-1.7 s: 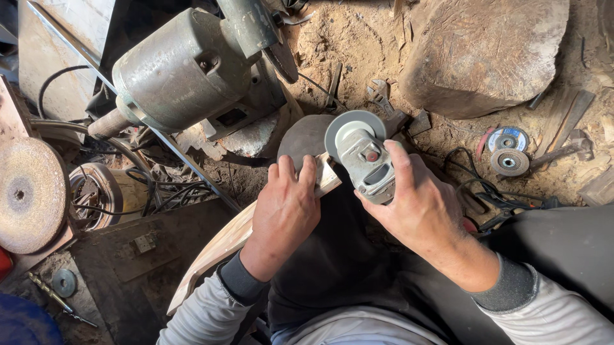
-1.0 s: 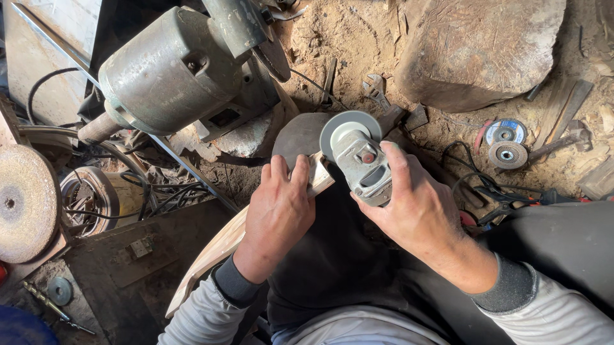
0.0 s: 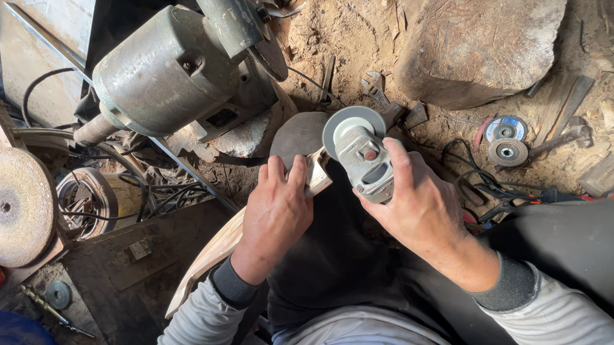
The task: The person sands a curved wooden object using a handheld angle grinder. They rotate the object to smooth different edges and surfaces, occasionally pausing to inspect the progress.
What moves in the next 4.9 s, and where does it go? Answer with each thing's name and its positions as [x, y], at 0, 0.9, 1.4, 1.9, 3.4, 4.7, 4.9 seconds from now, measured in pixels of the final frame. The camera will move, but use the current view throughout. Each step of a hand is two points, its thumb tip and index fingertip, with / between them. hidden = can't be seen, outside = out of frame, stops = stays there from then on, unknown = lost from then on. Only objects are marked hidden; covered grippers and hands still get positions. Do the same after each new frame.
handheld angle grinder: [368, 165] [365, 173] [364, 173] [362, 177] [382, 180] [372, 183] [373, 179]
curved wooden piece: [236, 228] [233, 234] [234, 233] [234, 232] [253, 188] [257, 191] [260, 191]
left hand: [306, 192]/[301, 155] [305, 196]/[300, 155] [305, 196]/[301, 155] [305, 194]/[300, 154] [316, 195]/[314, 122] stops
right hand: [361, 192]/[388, 139] [359, 201]/[389, 144] [360, 201]/[389, 144] [361, 206]/[385, 146] [375, 210]/[405, 154] [364, 210]/[391, 158] [364, 207]/[392, 154]

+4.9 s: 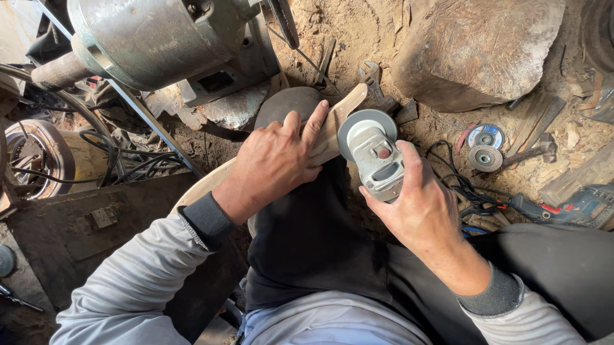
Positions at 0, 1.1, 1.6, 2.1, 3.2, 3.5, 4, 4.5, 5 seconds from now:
handheld angle grinder: [379, 164] [394, 128] [393, 132] [387, 135] [386, 128] [385, 132] [387, 128] [382, 139] [396, 140]
curved wooden piece: [257, 163] [257, 168] [258, 168] [256, 168] [258, 169] [259, 170] [259, 170] [259, 167] [308, 143]
left hand: [317, 178]/[322, 99] [306, 152]/[321, 102] [308, 161]/[322, 102] [313, 170]/[318, 103] [318, 176]/[305, 116] [319, 174]/[308, 117] [321, 177]/[308, 120] [322, 177]/[305, 115] [326, 174]/[299, 105]
right hand: [365, 192]/[404, 141] [373, 159]/[424, 99] [369, 164]/[420, 104] [369, 166]/[419, 107] [363, 160]/[413, 102] [362, 165]/[411, 106] [361, 162]/[412, 104] [360, 172]/[407, 114] [371, 170]/[424, 114]

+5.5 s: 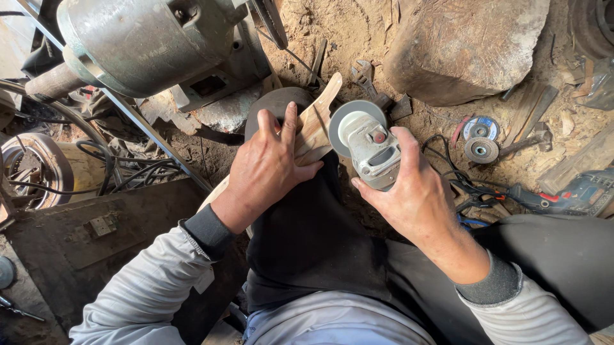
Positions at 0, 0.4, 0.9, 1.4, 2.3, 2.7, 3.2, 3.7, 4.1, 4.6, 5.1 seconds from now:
handheld angle grinder: [374, 153] [376, 154] [373, 151] [370, 139] [369, 157] [367, 149] [366, 133] [370, 131] [375, 122] [428, 94] outside
curved wooden piece: [302, 139] [304, 140] [306, 141] [307, 144] [306, 139] [310, 139] [310, 142] [315, 143] [317, 144] [315, 142] outside
left hand: [320, 170]/[288, 103] [321, 170]/[290, 104] [322, 172]/[292, 107] [321, 172]/[294, 107] [320, 167]/[289, 103] [322, 170]/[294, 106] [320, 169]/[296, 108] [321, 171]/[302, 113] [321, 173]/[305, 115] [330, 167]/[301, 111] outside
right hand: [357, 183]/[398, 127] [358, 184]/[399, 127] [356, 182]/[397, 125] [353, 171]/[393, 113] [357, 185]/[393, 131] [354, 177]/[392, 121] [351, 162]/[392, 102] [354, 162]/[398, 100] [358, 155]/[403, 95] [393, 126]/[458, 69] outside

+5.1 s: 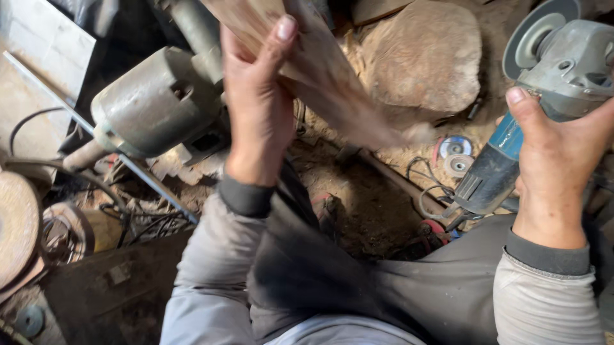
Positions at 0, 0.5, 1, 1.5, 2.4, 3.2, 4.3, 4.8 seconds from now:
handheld angle grinder: [547, 96] [493, 123] [422, 115] [415, 107] [416, 105] [425, 97] [420, 103] [418, 108]
curved wooden piece: [312, 67] [382, 80] [401, 83] [402, 80] [411, 78] stops
left hand: [282, 33]/outside [327, 74]/[320, 59] [342, 109]/[353, 100] [348, 113]/[356, 105] [356, 111]/[360, 102] [362, 115]/[363, 105] [358, 111]/[362, 102] [355, 109]/[363, 102]
right hand: [512, 115]/[587, 70] [458, 137]/[518, 108] [398, 132]/[441, 98] [390, 127]/[434, 89] [393, 124]/[437, 85] [400, 114]/[445, 79] [395, 123]/[440, 85] [394, 130]/[440, 90]

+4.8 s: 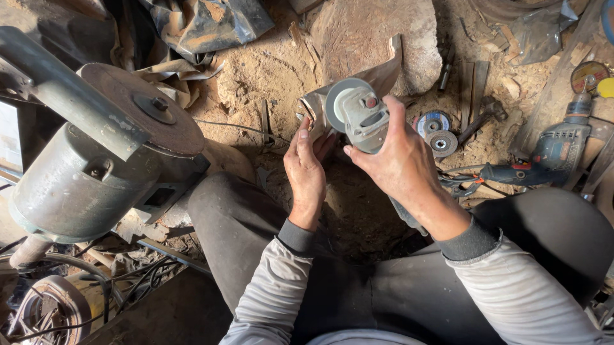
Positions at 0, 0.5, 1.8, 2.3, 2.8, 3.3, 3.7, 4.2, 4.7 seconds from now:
handheld angle grinder: [366, 123] [365, 125] [358, 137] [363, 127] [361, 126] [368, 117] [375, 111] [383, 112] [365, 130]
curved wooden piece: [355, 84] [354, 83] [350, 85] [351, 81] [354, 81] [356, 80] [359, 80] [363, 88] [371, 89]
left hand: [301, 132]/[311, 117] [299, 130]/[309, 115] [292, 128]/[315, 119] [293, 128]/[314, 119] [296, 130]/[314, 119] [295, 132]/[308, 119] [297, 134]/[307, 120] [315, 137]/[312, 122] [322, 140]/[315, 123]
right hand: [346, 151]/[385, 97] [348, 154]/[386, 100] [344, 163]/[378, 106] [345, 157]/[382, 102] [345, 152]/[383, 99] [344, 143]/[382, 93] [353, 137]/[391, 92] [362, 134]/[399, 94] [350, 156]/[381, 109]

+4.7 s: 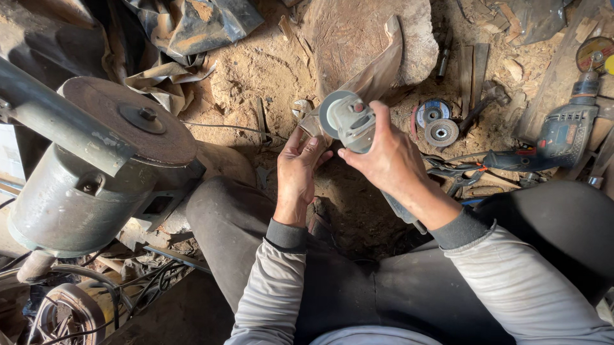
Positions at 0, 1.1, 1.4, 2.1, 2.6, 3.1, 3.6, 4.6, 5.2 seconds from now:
handheld angle grinder: [357, 127] [359, 124] [359, 128] [363, 133] [365, 134] [369, 136] [364, 144] [369, 127] [375, 120]
left hand: [315, 139]/[308, 121] [318, 139]/[309, 117] [317, 142]/[306, 114] [317, 149]/[311, 112] [315, 148]/[310, 114] [315, 148]/[311, 113] [314, 148]/[310, 113] [319, 152]/[309, 116] [324, 158]/[311, 121]
right hand: [343, 154]/[372, 104] [343, 148]/[376, 97] [345, 154]/[378, 101] [349, 158]/[382, 104] [351, 162]/[384, 108] [353, 165]/[386, 110] [352, 170]/[383, 116] [353, 155]/[384, 102] [354, 148]/[389, 99]

